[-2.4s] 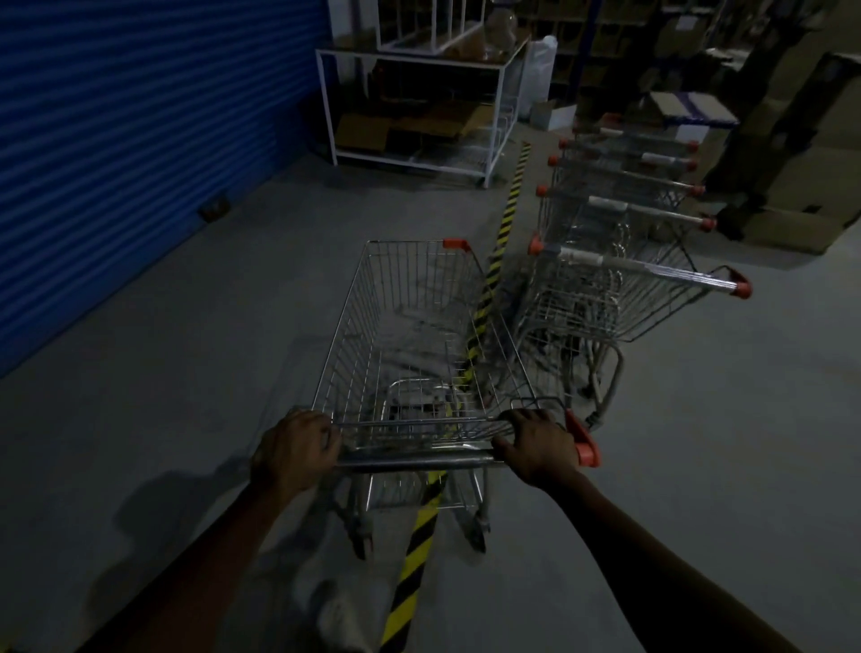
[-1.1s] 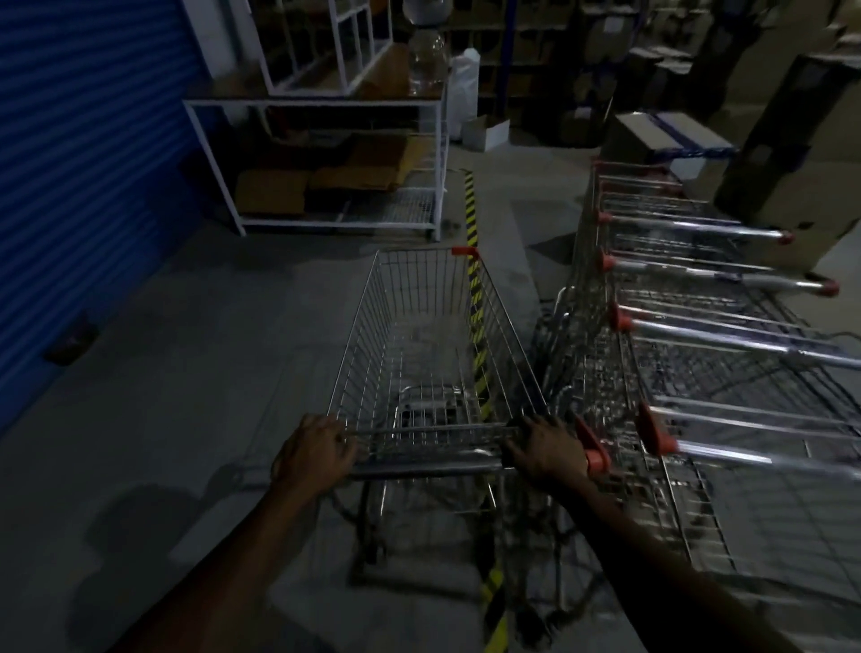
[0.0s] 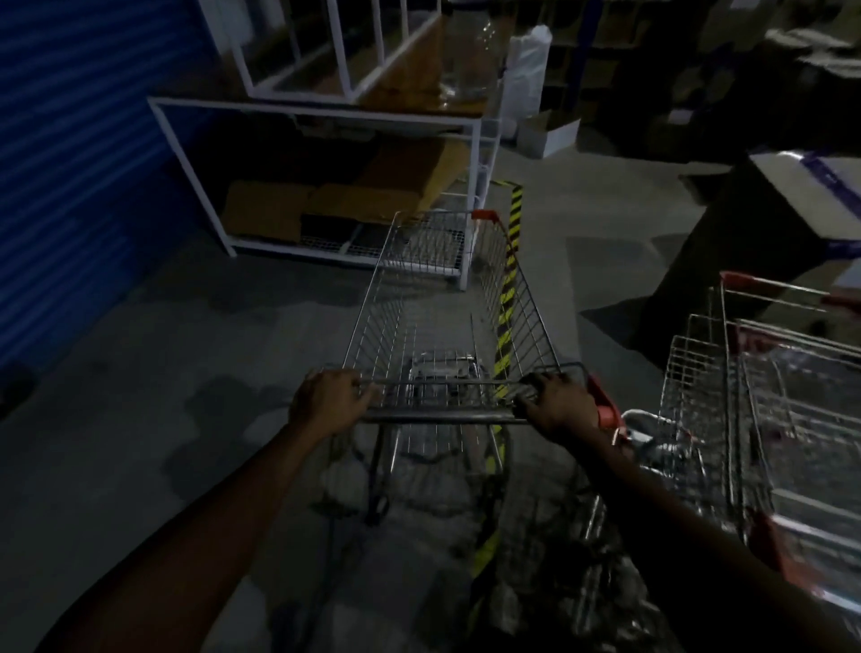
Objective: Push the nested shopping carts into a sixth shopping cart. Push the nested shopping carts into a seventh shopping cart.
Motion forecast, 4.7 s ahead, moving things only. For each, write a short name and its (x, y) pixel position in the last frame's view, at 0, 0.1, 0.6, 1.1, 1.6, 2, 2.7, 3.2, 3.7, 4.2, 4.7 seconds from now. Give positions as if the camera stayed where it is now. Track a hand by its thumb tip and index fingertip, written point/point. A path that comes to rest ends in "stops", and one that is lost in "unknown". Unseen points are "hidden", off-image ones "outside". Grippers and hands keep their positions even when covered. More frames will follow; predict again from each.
wire shopping cart with red trim: (444, 330) (447, 317) (433, 267) (400, 239) (364, 238) (368, 240) (399, 241) (410, 237) (423, 242) stops
left hand: (373, 388)/(363, 391) (389, 361)/(377, 369) (445, 271)/(425, 288) (448, 215)/(429, 240) (455, 186)/(442, 208) (474, 183)/(461, 207) (519, 183)/(509, 207) (535, 179)/(527, 197) (540, 149)/(514, 156) (531, 159)/(511, 164) (505, 268)/(494, 294)
right hand: (513, 396)/(523, 382) (524, 363)/(530, 357) (541, 253)/(536, 251) (510, 189)/(502, 190) (483, 163)/(472, 162) (494, 150)/(485, 156) (536, 140)/(518, 151) (543, 141)/(535, 147) (541, 146)/(518, 144) (492, 143)/(459, 120) (416, 236)/(368, 211)

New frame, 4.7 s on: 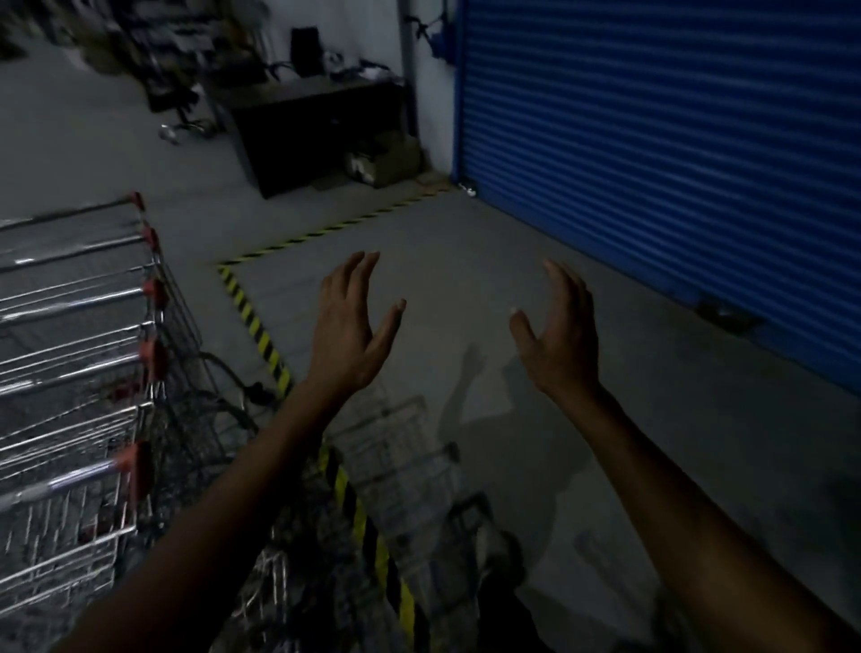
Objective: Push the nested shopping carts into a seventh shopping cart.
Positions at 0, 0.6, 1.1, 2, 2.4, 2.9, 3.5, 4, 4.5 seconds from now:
left hand: (397, 297)/(375, 256) (363, 154)/(338, 133) (264, 118)/(241, 105) (180, 90)/(157, 83) (116, 105)/(92, 104) (26, 142)/(3, 151) (24, 156)/(22, 167) (52, 173)/(69, 185) (77, 222)/(108, 238)
right hand: (515, 309)/(546, 262) (415, 143)/(425, 103) (310, 110)/(314, 80) (209, 77)/(202, 58) (135, 92)/(119, 76) (22, 132)/outside outside outside (27, 217)/(17, 250)

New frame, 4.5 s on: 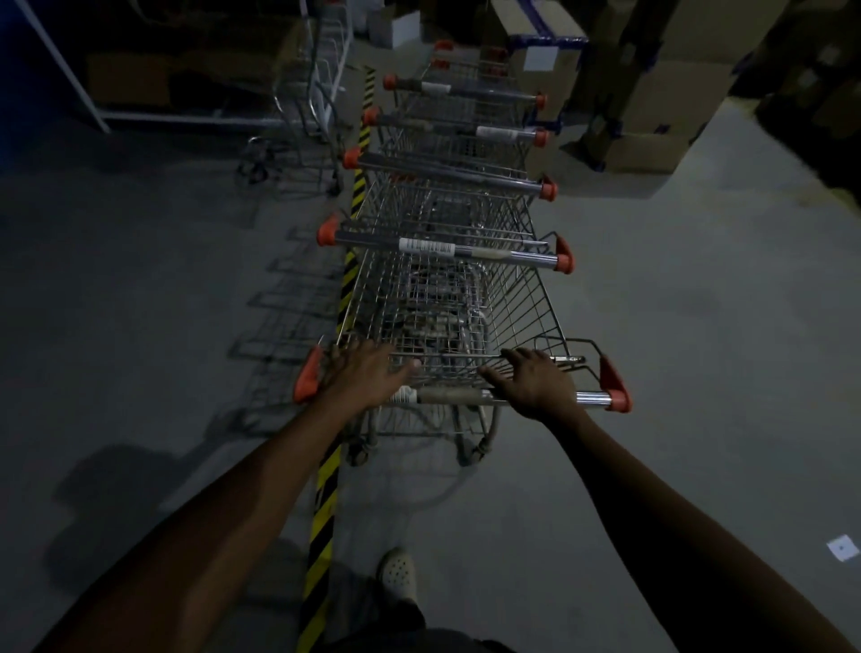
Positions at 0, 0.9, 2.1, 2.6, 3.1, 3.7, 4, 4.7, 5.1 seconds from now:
wire shopping cart with red trim: (444, 323) (491, 425) outside outside outside (194, 598) (173, 463) (186, 268) (189, 189)
left hand: (417, 360)/(389, 347) (481, 550)/(436, 512) outside outside outside outside outside/(55, 623) (70, 341)/(83, 326) (97, 222)/(108, 225)
right hand: (482, 365)/(505, 354) (576, 542)/(585, 506) outside outside outside outside (198, 621)/(249, 548) (171, 319)/(218, 313) (173, 203)/(213, 216)

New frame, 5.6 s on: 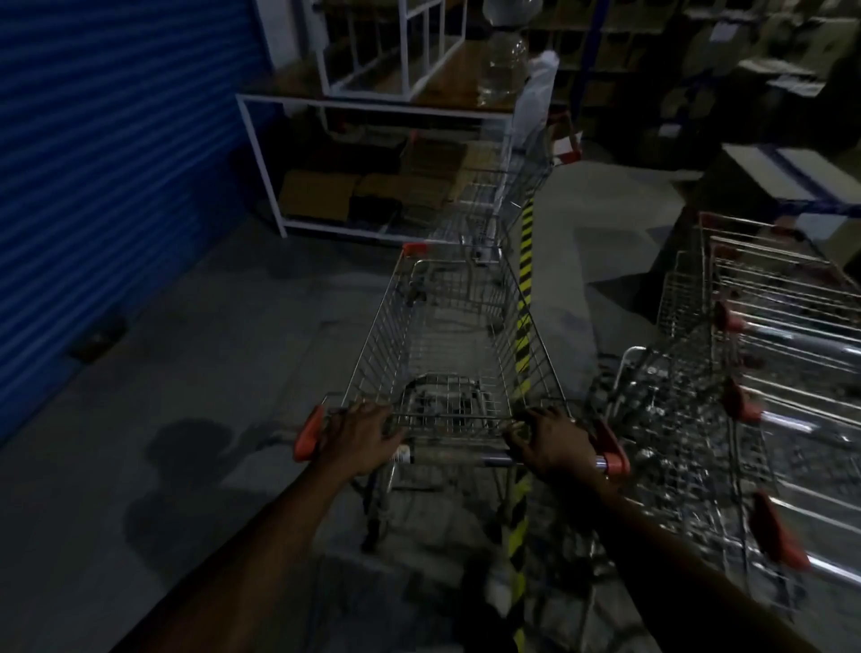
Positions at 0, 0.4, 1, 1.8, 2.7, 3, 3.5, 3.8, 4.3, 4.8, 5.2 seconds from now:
wire shopping cart with red trim: (451, 364) (442, 308) (426, 267) (393, 243) (416, 258) (429, 260) (436, 271) (443, 270) stops
left hand: (405, 429)/(393, 406) (431, 319)/(417, 316) (456, 246)/(440, 253) (472, 196)/(455, 210) (535, 199)/(517, 212) (557, 198)/(538, 216) (580, 200)/(560, 219) (585, 199)/(564, 217) (591, 194)/(568, 217) (588, 179)/(567, 180) (578, 188)/(563, 191)
right hand: (504, 429)/(514, 417) (508, 309)/(513, 307) (513, 231)/(511, 236) (501, 178)/(491, 184) (546, 181)/(530, 179) (566, 182)/(550, 186) (578, 179)/(562, 184) (586, 179)/(568, 188) (583, 179)/(567, 186) (585, 171)/(559, 169) (569, 184)/(537, 171)

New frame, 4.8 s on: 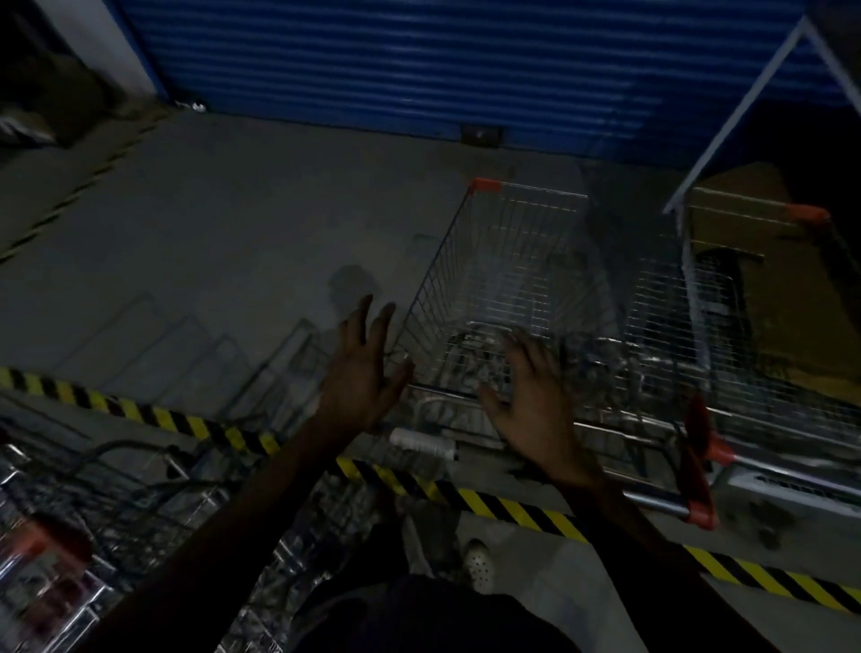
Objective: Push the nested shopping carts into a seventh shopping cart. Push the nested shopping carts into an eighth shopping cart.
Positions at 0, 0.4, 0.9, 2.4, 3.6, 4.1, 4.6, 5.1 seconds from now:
left hand: (412, 354)/(390, 304) (235, 238)/(205, 201) (91, 196)/(68, 173) outside outside outside outside outside
right hand: (479, 378)/(499, 335) (288, 252)/(314, 200) (157, 197)/(181, 150) outside outside outside outside outside

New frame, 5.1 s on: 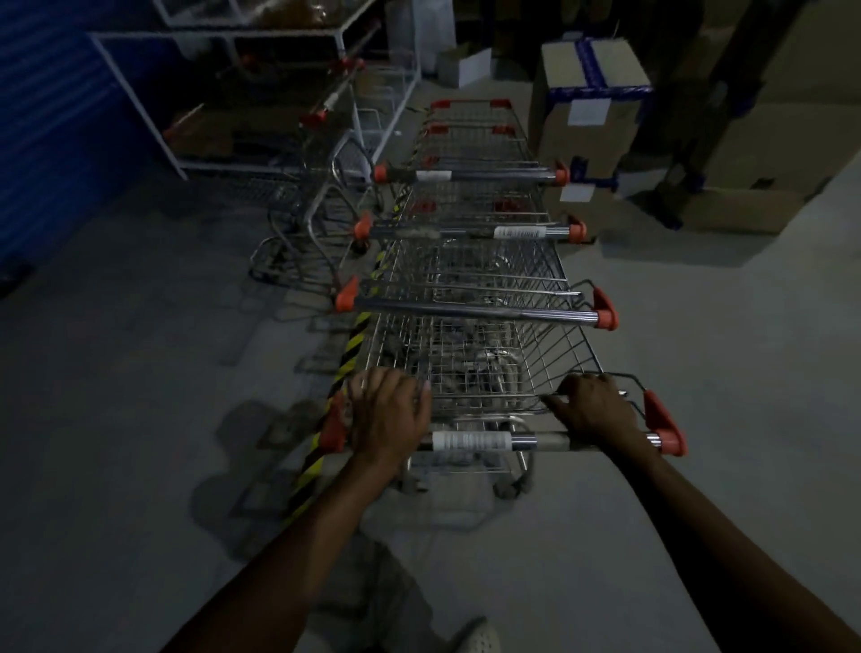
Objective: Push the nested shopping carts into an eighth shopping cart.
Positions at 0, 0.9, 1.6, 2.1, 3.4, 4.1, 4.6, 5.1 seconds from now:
wire shopping cart with red trim: (484, 364) (544, 348) (563, 361) (576, 444) outside outside outside (179, 512)
left hand: (420, 381)/(411, 401) (539, 396)/(487, 392) (560, 432)/(521, 421) (563, 589)/(513, 549) outside outside outside outside
right hand: (540, 394)/(563, 401) (633, 374)/(631, 357) (655, 401)/(655, 379) (703, 561)/(688, 507) outside outside outside (244, 622)/(276, 570)

